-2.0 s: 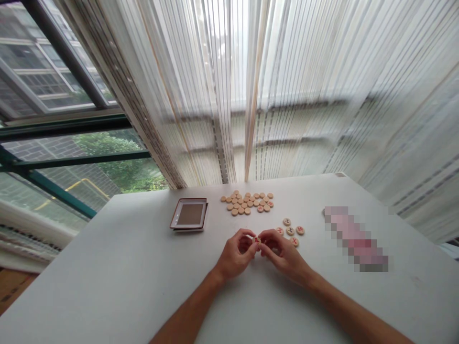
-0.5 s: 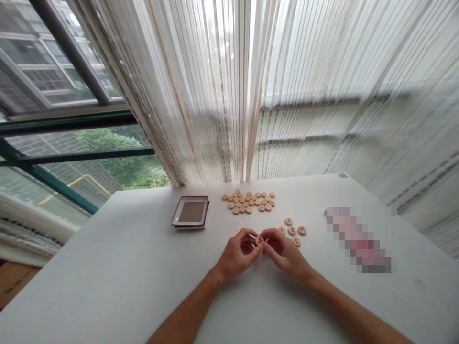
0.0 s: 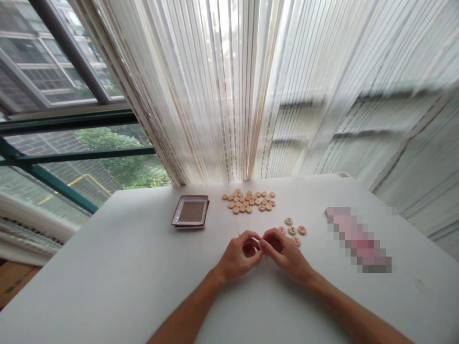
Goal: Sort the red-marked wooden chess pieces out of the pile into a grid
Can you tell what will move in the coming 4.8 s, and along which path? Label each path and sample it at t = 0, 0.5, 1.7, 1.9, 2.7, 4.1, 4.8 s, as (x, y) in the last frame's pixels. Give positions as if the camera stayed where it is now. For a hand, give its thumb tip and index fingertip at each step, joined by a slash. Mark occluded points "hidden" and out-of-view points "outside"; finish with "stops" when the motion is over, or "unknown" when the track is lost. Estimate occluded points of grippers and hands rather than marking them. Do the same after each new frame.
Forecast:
round wooden chess piece with red character: (260, 243) (260, 242) (258, 243) (259, 241) (264, 238) (280, 220) (279, 221)
left hand: (265, 253)/(262, 242) (265, 249)/(261, 239) (258, 238)/(258, 240) (259, 241)/(258, 238) (269, 244)/(264, 236) (280, 217)/(279, 216) (278, 217)/(278, 218)
right hand: (262, 243)/(263, 243) (264, 243)/(263, 240) (259, 248)/(259, 242) (261, 247)/(260, 240) (268, 240)/(266, 238) (307, 203)/(302, 205) (304, 204)/(300, 206)

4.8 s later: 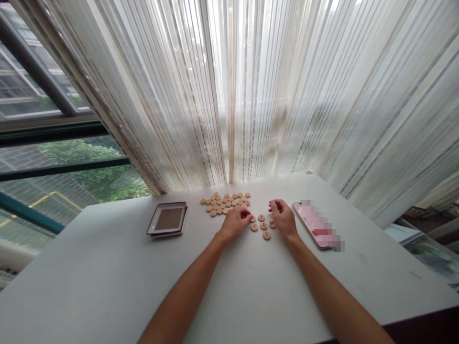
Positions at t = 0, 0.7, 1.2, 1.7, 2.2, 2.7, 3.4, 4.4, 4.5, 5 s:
round wooden chess piece with red character: (247, 203) (247, 203) (248, 202) (248, 202) (232, 233) stops
left hand: (251, 216)/(252, 217) (244, 203)/(245, 200) (253, 206)/(252, 206) (252, 204)/(251, 201) (236, 237)/(234, 231) (232, 237)/(233, 231) (232, 237)/(231, 238) (232, 244)/(233, 236) stops
right hand: (272, 201)/(270, 203) (271, 201)/(269, 203) (272, 200)/(270, 203) (274, 200)/(271, 202) (235, 234)/(234, 235) (233, 240)/(233, 236) stops

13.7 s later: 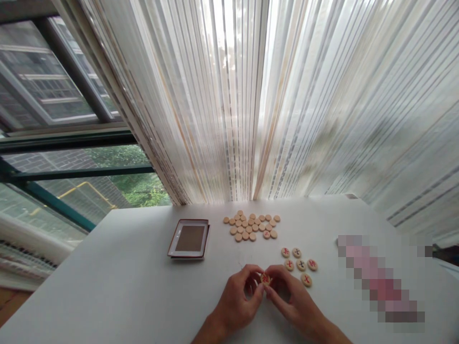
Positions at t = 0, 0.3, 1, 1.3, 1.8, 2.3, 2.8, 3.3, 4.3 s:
round wooden chess piece with red character: (265, 279) (266, 279) (263, 281) (267, 281) (264, 280) (272, 289) (287, 285) (294, 279) (292, 277)
left hand: (264, 287)/(265, 276) (265, 287)/(266, 275) (265, 294)/(269, 281) (267, 294)/(268, 280) (266, 292)/(267, 280) (270, 298)/(272, 287) (289, 293)/(287, 284) (298, 288)/(296, 282) (296, 286)/(296, 281)
right hand: (267, 287)/(265, 280) (269, 283)/(266, 277) (266, 278)/(269, 285) (269, 278)/(270, 284) (266, 281)/(267, 283) (299, 310)/(293, 298) (335, 313)/(326, 303) (320, 303)/(307, 281) (318, 300)/(308, 280)

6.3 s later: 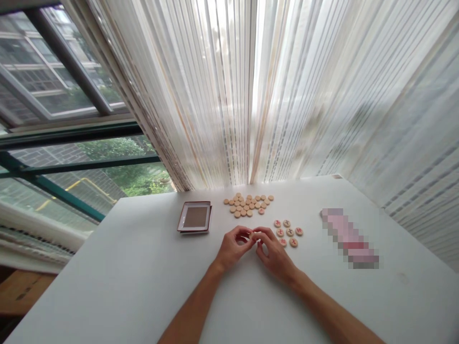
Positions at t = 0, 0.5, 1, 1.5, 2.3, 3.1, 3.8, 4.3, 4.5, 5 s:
left hand: (256, 239)/(253, 234) (257, 246)/(256, 241) (255, 242)/(257, 239) (253, 239)/(256, 239) (257, 246)/(256, 236) (258, 245)/(257, 237) (259, 251)/(261, 243) (261, 248)/(260, 239) (261, 245)/(260, 238) (261, 244)/(257, 240)
right hand: (260, 244)/(251, 239) (259, 247)/(254, 243) (259, 245)/(255, 240) (257, 247)/(254, 241) (260, 243)/(256, 236) (259, 242)/(259, 237) (260, 242)/(262, 244) (262, 244)/(262, 241) (262, 244)/(261, 240) (259, 249)/(257, 241)

